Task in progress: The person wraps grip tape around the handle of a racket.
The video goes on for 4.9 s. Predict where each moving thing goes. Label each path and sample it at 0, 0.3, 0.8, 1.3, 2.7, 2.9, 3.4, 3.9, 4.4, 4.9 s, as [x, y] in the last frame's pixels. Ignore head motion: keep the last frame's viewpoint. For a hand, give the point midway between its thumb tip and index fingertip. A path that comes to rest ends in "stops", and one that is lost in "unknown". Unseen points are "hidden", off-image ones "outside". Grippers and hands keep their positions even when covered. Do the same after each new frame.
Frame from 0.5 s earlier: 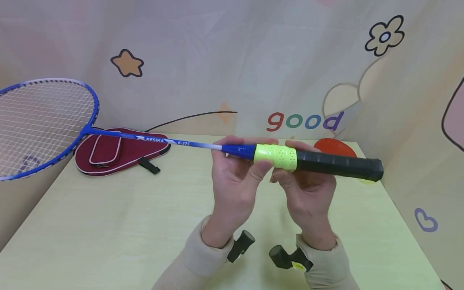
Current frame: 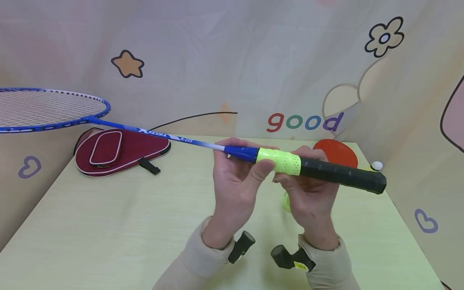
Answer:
blue badminton racket: [170, 137] [170, 137] [167, 137] [168, 134] [161, 137] [164, 135] [158, 138] stops
neon yellow grip tape: [281, 162] [282, 163] [280, 161] [280, 161] [275, 161] [276, 162] [272, 158] [273, 159] [279, 160] [277, 162]
left hand: [258, 153] [259, 153] [256, 151] [255, 149] [250, 149] [250, 149] [248, 148] [248, 149] [254, 148] [253, 150]

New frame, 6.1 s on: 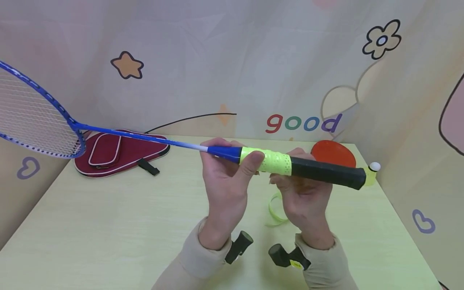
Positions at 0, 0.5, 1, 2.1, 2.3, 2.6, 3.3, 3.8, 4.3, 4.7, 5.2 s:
blue badminton racket: [154, 139] [160, 133] [164, 135] [152, 143] [153, 143] [150, 142] [156, 144] [156, 144] [154, 139] [159, 142] [159, 142]
neon yellow grip tape: [270, 162] [271, 166] [278, 163] [273, 160] [273, 161] [272, 162] [277, 161] [278, 163] [276, 166] [279, 161] [277, 162]
right hand: [278, 162] [279, 167] [289, 165] [283, 160] [284, 160] [284, 161] stops

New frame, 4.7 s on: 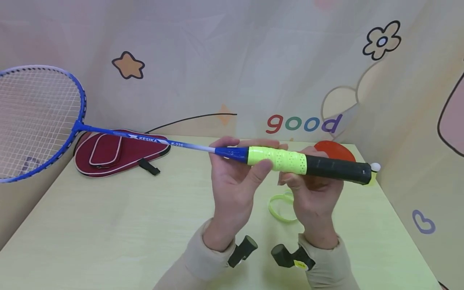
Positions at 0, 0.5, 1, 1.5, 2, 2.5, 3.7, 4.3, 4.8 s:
neon yellow grip tape: [280, 160] [277, 161] [273, 159] [274, 161] [270, 160] [272, 160] [274, 159] [282, 162] [284, 164]
left hand: [255, 149] [254, 151] [248, 150] [249, 152] [244, 150] [246, 149] [248, 150] [254, 151] [258, 154]
right hand: [288, 164] [286, 163] [282, 163] [285, 162] [280, 158] [284, 161] [285, 166] [292, 163] [294, 167]

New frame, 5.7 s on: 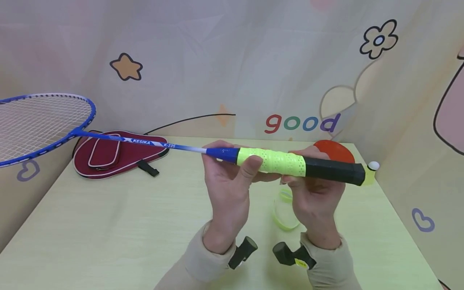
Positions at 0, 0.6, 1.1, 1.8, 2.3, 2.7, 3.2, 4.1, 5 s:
blue badminton racket: [153, 143] [155, 142] [152, 144] [152, 143] [148, 147] [149, 148] [144, 145] [144, 152] [138, 149]
left hand: [246, 151] [250, 150] [248, 153] [243, 147] [243, 149] [244, 152] [235, 148] [240, 147] [236, 149]

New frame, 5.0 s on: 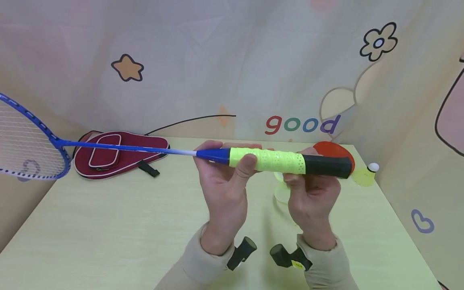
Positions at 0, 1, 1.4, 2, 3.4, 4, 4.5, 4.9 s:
blue badminton racket: [142, 149] [142, 147] [147, 146] [150, 145] [141, 148] [147, 146] [150, 142] [148, 143]
right hand: [289, 161] [289, 164] [294, 160] [297, 163] [291, 160] [294, 159] [296, 170] [295, 171]

